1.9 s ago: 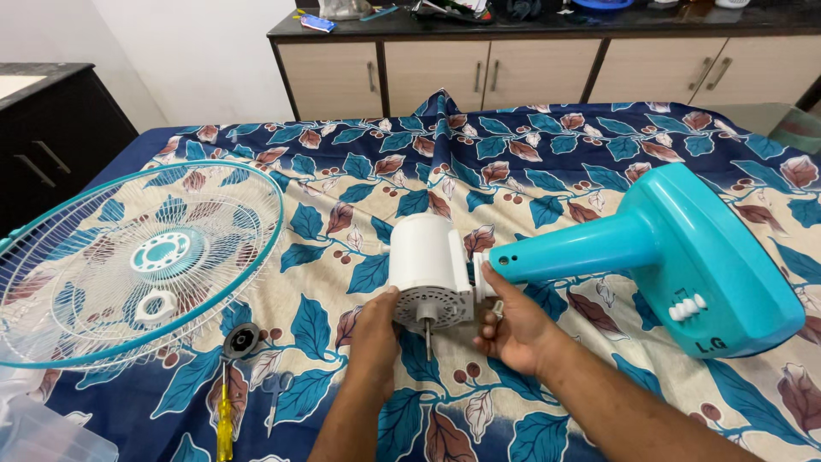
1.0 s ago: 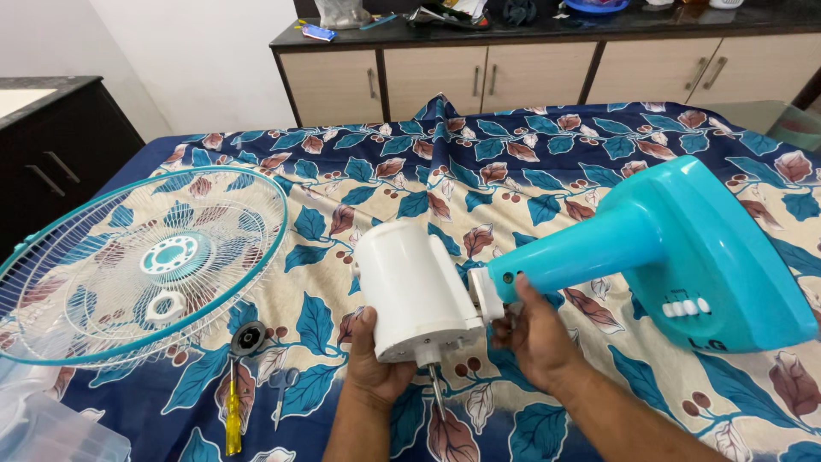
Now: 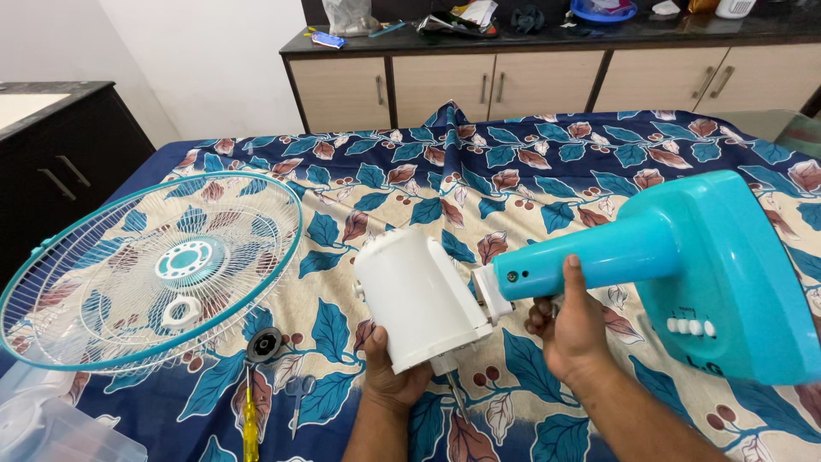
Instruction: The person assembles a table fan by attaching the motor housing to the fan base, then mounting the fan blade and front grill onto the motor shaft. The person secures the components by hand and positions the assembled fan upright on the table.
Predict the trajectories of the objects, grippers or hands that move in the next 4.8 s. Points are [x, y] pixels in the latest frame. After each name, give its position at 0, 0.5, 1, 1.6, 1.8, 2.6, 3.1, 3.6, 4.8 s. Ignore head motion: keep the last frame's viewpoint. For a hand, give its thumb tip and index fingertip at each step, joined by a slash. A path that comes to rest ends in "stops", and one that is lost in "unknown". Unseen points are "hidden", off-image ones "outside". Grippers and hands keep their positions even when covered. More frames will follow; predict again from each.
small white wing knob: hidden hidden [562, 279] [514, 255] [511, 251] [518, 279] [525, 289] [524, 282] [525, 281]
right hand: [575, 260]/[548, 283] [579, 268]/[550, 291] [545, 287]/[546, 267] [504, 277]/[507, 249] [515, 265]/[509, 244] [519, 299]/[513, 272] [522, 296]/[537, 265] [532, 262]/[541, 288] [532, 249]/[526, 300]

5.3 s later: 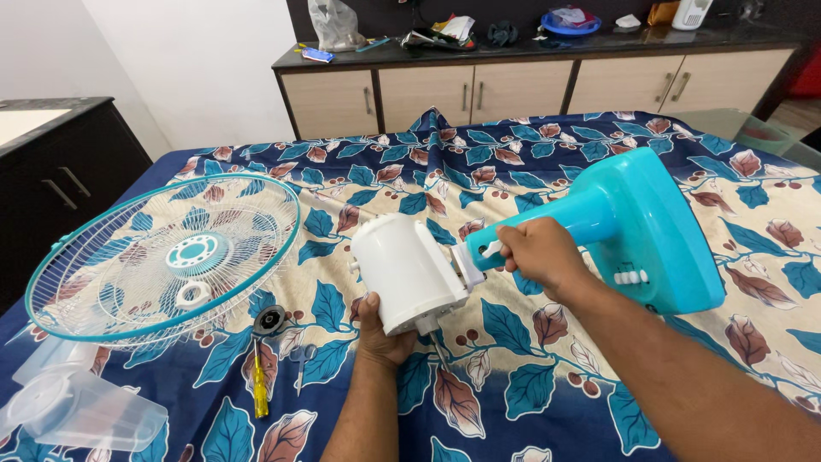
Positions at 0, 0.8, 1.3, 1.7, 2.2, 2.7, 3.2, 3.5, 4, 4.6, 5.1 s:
small white wing knob: [493, 248] [496, 246] [499, 245] [495, 248] [508, 224] [514, 231] [499, 241] [501, 242] [496, 244] [506, 254] [500, 253]
left hand: [370, 296]/[404, 272] [373, 299]/[406, 273] [371, 294]/[405, 271] [369, 297]/[399, 273] [378, 274]/[404, 255] [374, 280]/[401, 260] [371, 295]/[401, 272] [368, 300]/[395, 275] [368, 302]/[394, 276] stops
right hand: [497, 229]/[501, 255] [479, 257]/[515, 256] [491, 255]/[520, 245] [497, 229]/[509, 260] [500, 234]/[529, 240] [508, 253]/[543, 223] [511, 228]/[509, 263] [495, 253]/[518, 241] [500, 243]/[530, 242] [526, 231]/[533, 268] [513, 241]/[507, 274]

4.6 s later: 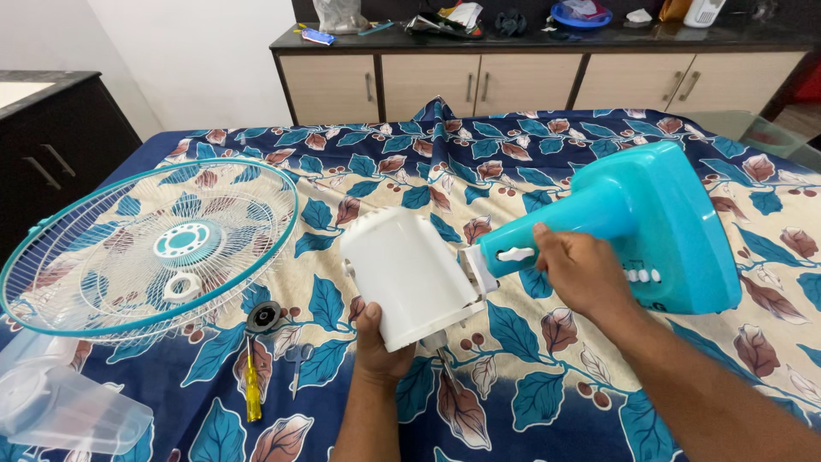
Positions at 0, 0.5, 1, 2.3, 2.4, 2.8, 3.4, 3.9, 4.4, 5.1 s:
small white wing knob: [514, 254] [508, 253] [511, 248] [504, 250] [498, 245] [500, 247] [502, 248] [504, 253] [508, 260] [515, 256]
right hand: [536, 231]/[542, 270] [523, 241]/[515, 276] [505, 268]/[536, 272] [500, 261]/[522, 251] [495, 253]/[517, 256] [522, 246]/[507, 275] [522, 250]/[515, 278] [522, 245]/[515, 273] [490, 271]/[522, 256] [502, 271]/[540, 263]

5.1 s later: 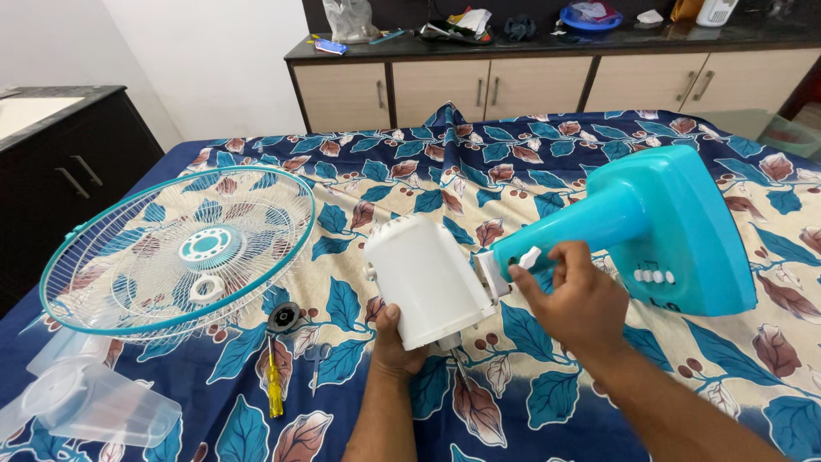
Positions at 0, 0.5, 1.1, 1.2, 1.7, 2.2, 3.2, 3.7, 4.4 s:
teal fan body with white motor housing: [564, 234] [565, 234] [563, 235] [565, 233] [565, 235] [563, 234] [532, 225] [549, 230] [552, 231]
small white wing knob: [529, 258] [528, 259] [526, 259] [526, 259] [525, 260] [524, 259] [488, 232] [501, 226] [508, 220]
left hand: [392, 308]/[420, 283] [391, 309]/[421, 284] [390, 307]/[418, 282] [390, 306]/[417, 282] [389, 307]/[414, 282] [388, 307]/[417, 281] [374, 287]/[408, 268] [417, 293]/[405, 265] [421, 267]/[415, 257]
right hand: [515, 272]/[553, 265] [526, 282]/[536, 290] [518, 316]/[537, 339] [515, 318]/[530, 337] [528, 305]/[560, 318] [511, 310]/[538, 259] [622, 267]/[651, 241] [643, 276]/[669, 268] [646, 282]/[688, 273]

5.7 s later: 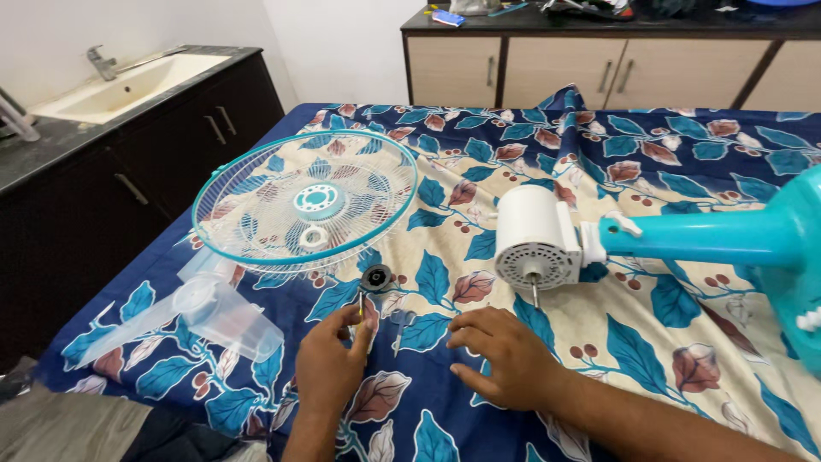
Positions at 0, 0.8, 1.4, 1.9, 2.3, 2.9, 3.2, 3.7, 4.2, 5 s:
translucent three-blade propeller: [198, 299] [198, 299] [198, 299] [198, 299] [198, 299] [198, 299] [198, 299] [158, 316] [197, 268] [623, 241]
yellow-handled screwdriver: [363, 321] [347, 323] [358, 317] [354, 297] [352, 298] [351, 300] [353, 333] stops
round black cap nut: [376, 277] [380, 278] [406, 274] [413, 275] stops
left hand: [372, 322]/[359, 311] [343, 336]/[342, 319] [370, 324]/[367, 317] [372, 300]/[373, 304] [391, 301]/[400, 321] [372, 317]/[369, 315] [324, 307]/[300, 301] [223, 336]/[166, 340] [298, 366]/[232, 341] [519, 289]/[528, 306]
right hand: [458, 371]/[455, 349] [391, 311]/[389, 286] [409, 289]/[412, 280] [405, 290]/[409, 285] [400, 315]/[394, 303] [413, 346]/[418, 338] [416, 349]/[421, 338] [416, 338]/[423, 334] [423, 352]/[418, 330] [630, 316]/[619, 297]

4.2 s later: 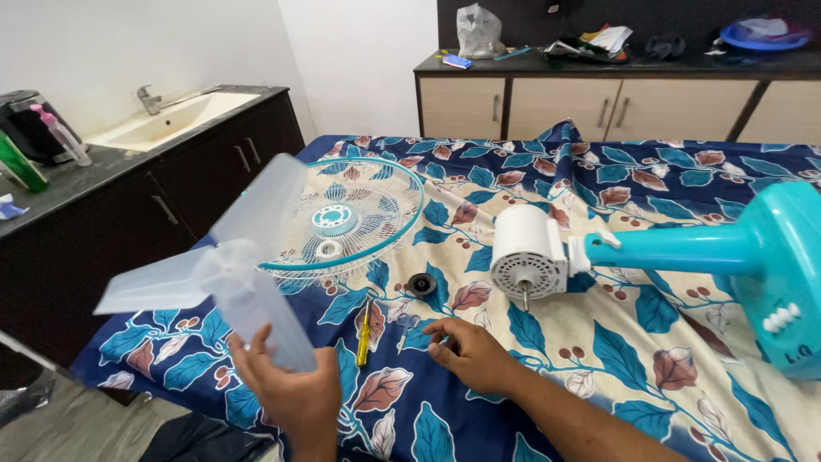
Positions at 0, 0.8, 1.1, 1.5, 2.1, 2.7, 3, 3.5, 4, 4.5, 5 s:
teal fan body with white motor housing: [673, 249] [692, 254] [701, 245] [677, 224] [671, 225] [626, 217] stops
small white wing knob: [609, 239] hidden hidden hidden [598, 190] [588, 191] stops
translucent three-blade propeller: [233, 267] [632, 256] [651, 233] [648, 215] [668, 166] [511, 223] [386, 287] [293, 378] [225, 345] [252, 338] [249, 331]
white wire grill with teal rim: [333, 213] [333, 213] [333, 213] [333, 213] [333, 213] [333, 213] [333, 213] [333, 213] [325, 206] [340, 207] [338, 184]
left hand: [318, 355]/[262, 329] [520, 297]/[529, 313] [534, 243]/[534, 263] [535, 194]/[545, 213] [550, 207]/[522, 177] [445, 230]/[467, 225] [305, 307]/[324, 279] [217, 450]/[237, 412] [211, 413]/[202, 394] [266, 389]/[236, 379] [310, 276]/[300, 284]
right hand: [429, 350]/[426, 332] [621, 320]/[612, 304] [636, 302]/[626, 287] [629, 280]/[617, 269] [636, 228]/[633, 219] [523, 286]/[516, 277] [424, 338]/[418, 316] [358, 364]/[347, 338] [381, 236]/[390, 258] [399, 226]/[405, 236] [430, 209]/[426, 215]

